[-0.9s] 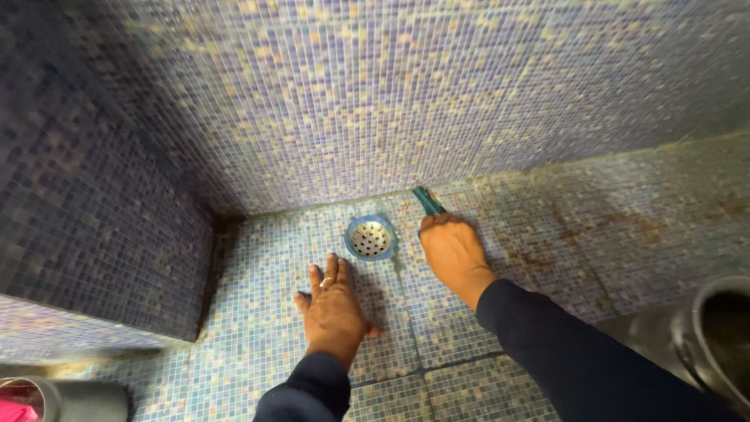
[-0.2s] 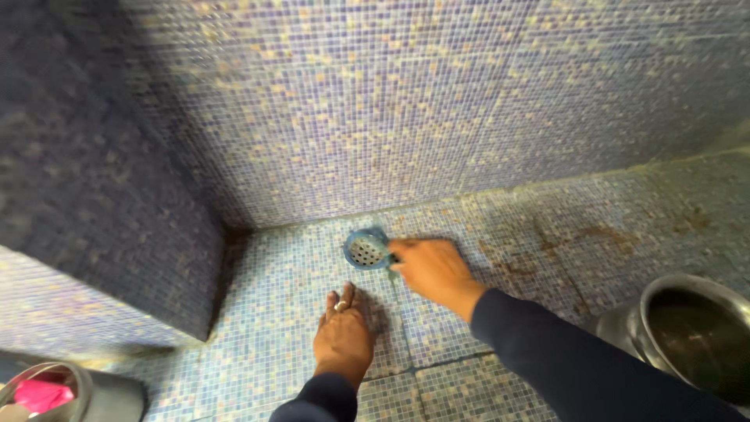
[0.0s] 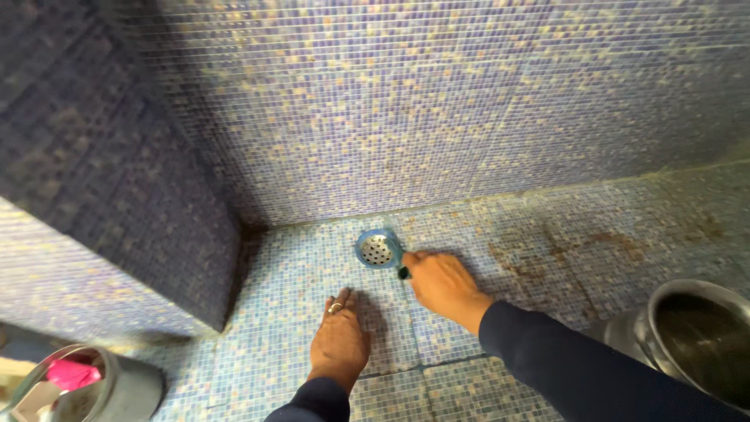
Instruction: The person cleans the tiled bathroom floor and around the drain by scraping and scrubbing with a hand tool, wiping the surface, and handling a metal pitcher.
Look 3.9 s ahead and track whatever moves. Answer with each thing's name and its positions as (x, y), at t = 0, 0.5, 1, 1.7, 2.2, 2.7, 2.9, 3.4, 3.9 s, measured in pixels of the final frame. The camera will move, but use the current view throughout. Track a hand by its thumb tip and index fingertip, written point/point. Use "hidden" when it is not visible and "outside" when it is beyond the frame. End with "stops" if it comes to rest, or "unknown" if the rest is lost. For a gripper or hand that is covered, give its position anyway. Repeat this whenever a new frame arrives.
teal hand scrubbing tool: (404, 268) (282, 354) (368, 268) (408, 284) (382, 233) (373, 242) (375, 245) (400, 329) (402, 311)
left hand: (364, 333)/(353, 295) (273, 359)/(232, 338) (328, 353)/(318, 306) (386, 338)/(380, 295) (374, 294)/(361, 248) (355, 299)/(346, 255) (359, 301)/(347, 255) (391, 312)/(374, 262) (478, 319)/(468, 264)
right hand: (411, 276)/(410, 260) (283, 346)/(275, 329) (369, 264)/(375, 245) (422, 286)/(407, 270) (403, 233)/(388, 227) (395, 248)/(380, 238) (396, 253)/(382, 243) (398, 302)/(386, 290) (492, 283)/(499, 285)

